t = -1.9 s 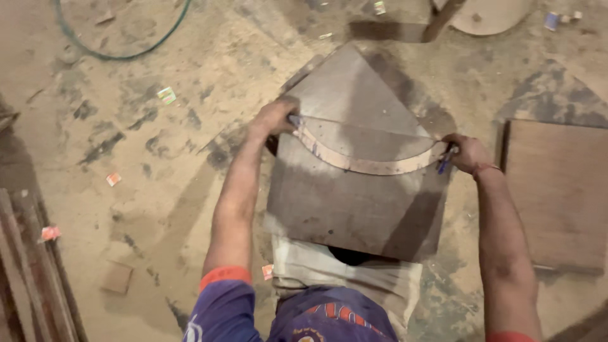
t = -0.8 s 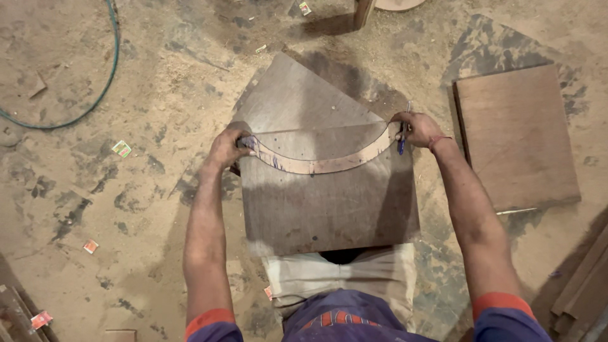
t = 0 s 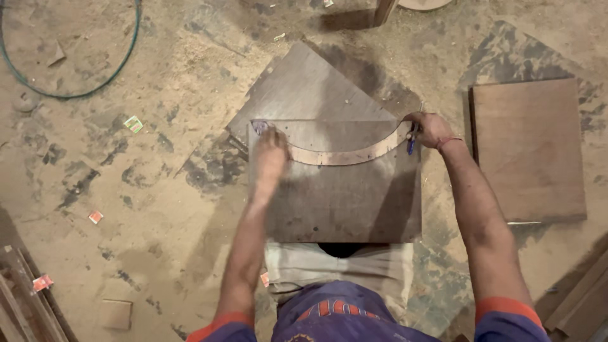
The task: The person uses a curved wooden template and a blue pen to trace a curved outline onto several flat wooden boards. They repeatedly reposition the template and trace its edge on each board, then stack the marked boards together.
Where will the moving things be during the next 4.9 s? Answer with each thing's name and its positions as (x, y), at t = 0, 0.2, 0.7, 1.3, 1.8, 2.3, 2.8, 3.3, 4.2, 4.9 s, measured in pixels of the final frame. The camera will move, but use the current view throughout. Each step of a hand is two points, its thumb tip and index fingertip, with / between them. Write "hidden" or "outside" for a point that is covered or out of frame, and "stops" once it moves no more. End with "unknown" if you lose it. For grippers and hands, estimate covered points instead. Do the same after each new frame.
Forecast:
curved wooden template: (334, 159) (335, 157) (334, 157) (340, 158) (343, 161) (345, 161) (335, 162) (333, 164) (342, 162) (347, 162)
blue pen: (412, 140) (411, 139) (408, 139) (302, 122) (282, 120) (288, 131) (352, 146) (416, 115) (403, 172) (283, 173)
left hand: (288, 144)/(280, 123) (343, 176)/(321, 150) (357, 189)/(348, 158) (353, 177)/(353, 154) (352, 183)/(354, 176) (351, 188)/(348, 178) (347, 186)/(352, 173) (345, 189)/(354, 161) (341, 166)/(343, 157) (366, 170)/(355, 158)
right hand: (405, 135)/(399, 118) (403, 135)/(397, 117) (400, 133)/(400, 116) (281, 124)/(281, 119) (260, 121)/(260, 118) (275, 134)/(272, 131) (342, 156)/(340, 151) (407, 127)/(400, 124) (388, 158)/(390, 143) (272, 168)/(271, 161)

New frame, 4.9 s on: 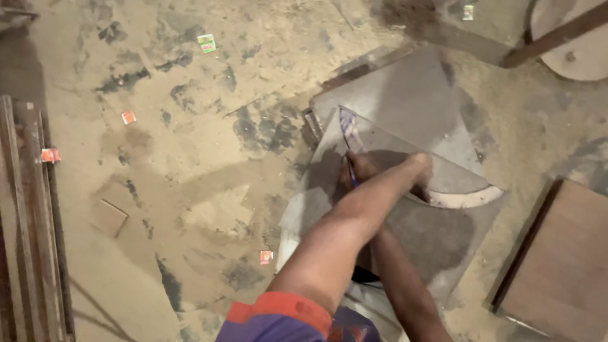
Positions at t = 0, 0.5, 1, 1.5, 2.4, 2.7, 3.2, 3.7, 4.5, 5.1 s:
curved wooden template: (410, 190) (411, 193) (407, 193) (398, 193) (403, 194) (400, 193) (398, 194) (402, 192) (387, 224) (392, 218)
blue pen: (352, 175) (339, 137) (353, 178) (428, 233) (511, 226) (482, 238) (396, 223) (484, 221) (474, 245) (476, 246)
left hand: (429, 209)/(420, 190) (436, 214)/(425, 194) (432, 214)/(419, 194) (421, 207)/(407, 181) (427, 208)/(404, 183) (425, 208)/(400, 185) (418, 204)/(415, 200) (384, 172)/(414, 165) (332, 177)/(331, 149) (340, 171)/(330, 142)
right hand: (345, 164)/(346, 157) (334, 120)/(337, 115) (343, 173)/(348, 168) (420, 217)/(422, 212) (509, 206)/(509, 203) (485, 219)/(487, 218) (400, 210)/(404, 206) (492, 206)/(508, 200) (471, 228)/(496, 226) (473, 228)/(499, 224)

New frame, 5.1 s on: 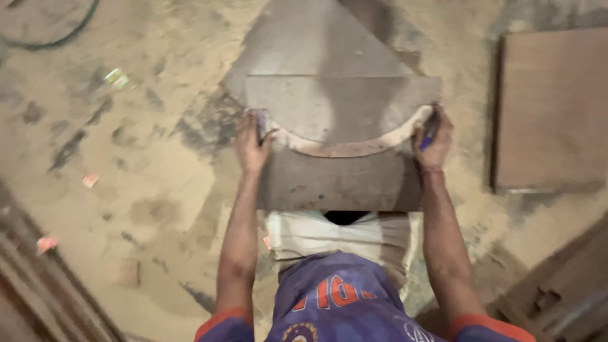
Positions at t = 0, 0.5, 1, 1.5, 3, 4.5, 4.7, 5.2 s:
curved wooden template: (343, 150) (345, 148) (343, 147) (340, 147) (340, 144) (356, 150) stops
blue pen: (428, 138) (429, 133) (428, 133) (427, 133) (425, 129) (272, 91) (282, 95) (295, 114)
left hand: (277, 131)/(253, 109) (280, 129)/(253, 106) (280, 128)/(254, 104) (278, 129)/(255, 106) (361, 169)/(359, 144) (364, 166)/(365, 152) (363, 167)/(363, 155) (360, 171)/(359, 163)
right hand: (419, 122)/(440, 106) (417, 121)/(436, 104) (414, 120)/(437, 104) (413, 122)/(436, 103) (412, 120)/(435, 97) (259, 103)/(255, 99) (268, 105)/(266, 102) (282, 119)/(278, 116)

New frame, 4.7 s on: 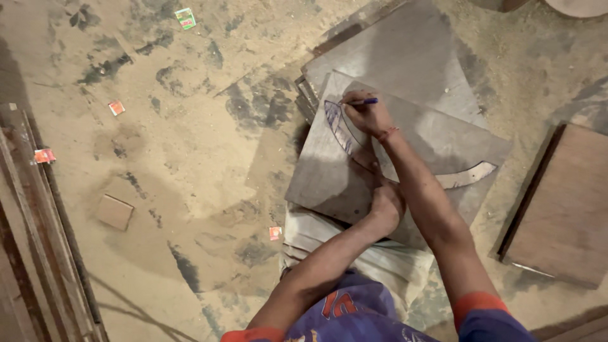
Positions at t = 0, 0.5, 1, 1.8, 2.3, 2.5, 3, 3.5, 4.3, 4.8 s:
curved wooden template: (397, 178) (393, 176) (385, 171) (380, 170) (381, 170) (380, 169) (394, 172) (400, 175) (405, 181) (391, 179)
blue pen: (361, 102) (364, 123) (414, 166) (506, 155) (533, 165) (487, 196) (459, 207) (362, 208) (326, 136) (391, 208)
left hand: (399, 196)/(402, 184) (394, 198)/(395, 190) (387, 191)/(394, 185) (375, 193)/(399, 176) (379, 189)/(401, 177) (380, 182)/(396, 178) (399, 175)/(382, 164) (422, 188)/(405, 168) (424, 191)/(417, 174) (412, 189)/(397, 172)
right hand: (343, 105)/(342, 102) (350, 123)/(347, 119) (401, 170)/(400, 163) (490, 164)/(484, 155) (513, 167)/(508, 162) (480, 186)/(480, 171) (454, 189)/(467, 174) (348, 189)/(351, 176) (321, 120)/(325, 118) (383, 201)/(384, 191)

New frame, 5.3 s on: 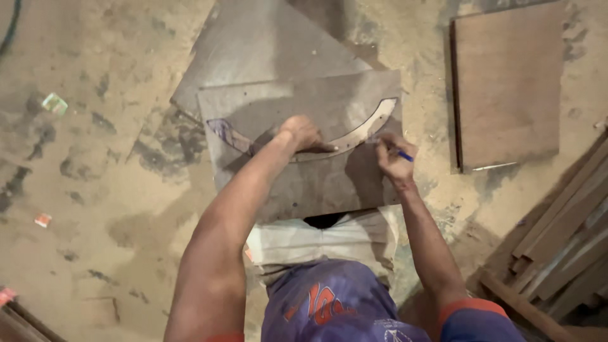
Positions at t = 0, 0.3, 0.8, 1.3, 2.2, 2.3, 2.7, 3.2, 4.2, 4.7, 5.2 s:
curved wooden template: (308, 153) (307, 153) (307, 152) (310, 148) (310, 174) (310, 175) (312, 175) (316, 173) stops
blue pen: (400, 152) (418, 123) (395, 149) (371, 161) (391, 150) (391, 151) (398, 149) (398, 147) (396, 148) stops
left hand: (333, 152)/(314, 145) (332, 153)/(309, 145) (331, 151)/(307, 142) (319, 137)/(323, 136) (250, 165)/(225, 144) (250, 164)/(222, 144) (253, 166)/(220, 145) (254, 165)/(222, 147) (252, 165)/(225, 148) (253, 166)/(240, 156) (328, 190)/(320, 168)
right hand: (380, 139)/(382, 135) (403, 105)/(405, 100) (384, 133)/(385, 132) (358, 147)/(361, 144) (375, 138)/(394, 120) (377, 138)/(399, 121) (381, 140)/(402, 122) (380, 138)/(399, 120) (376, 138)/(399, 120) stops

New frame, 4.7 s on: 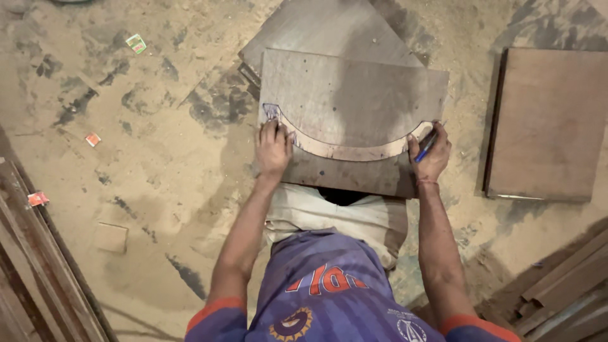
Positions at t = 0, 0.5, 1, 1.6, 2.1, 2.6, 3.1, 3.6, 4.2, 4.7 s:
curved wooden template: (348, 153) (347, 154) (352, 156) (357, 161) (357, 163) (356, 159) (353, 159) (343, 157) stops
blue pen: (427, 147) (427, 147) (407, 154) (296, 93) (297, 99) (310, 125) (318, 132) (399, 139) (440, 113) (452, 115)
left hand: (293, 134)/(283, 123) (354, 176)/(352, 153) (353, 181)/(357, 151) (350, 182)/(349, 172) (355, 181)/(356, 160) (349, 178)/(350, 175) (352, 185)/(347, 176) (349, 187)/(354, 157) stops
right hand: (409, 136)/(437, 123) (409, 135)/(435, 122) (400, 133)/(417, 120) (275, 98)/(273, 97) (282, 105)/(280, 100) (296, 127)/(292, 119) (306, 134)/(303, 129) (387, 147)/(387, 143) (429, 124)/(424, 118) (436, 124)/(433, 120)

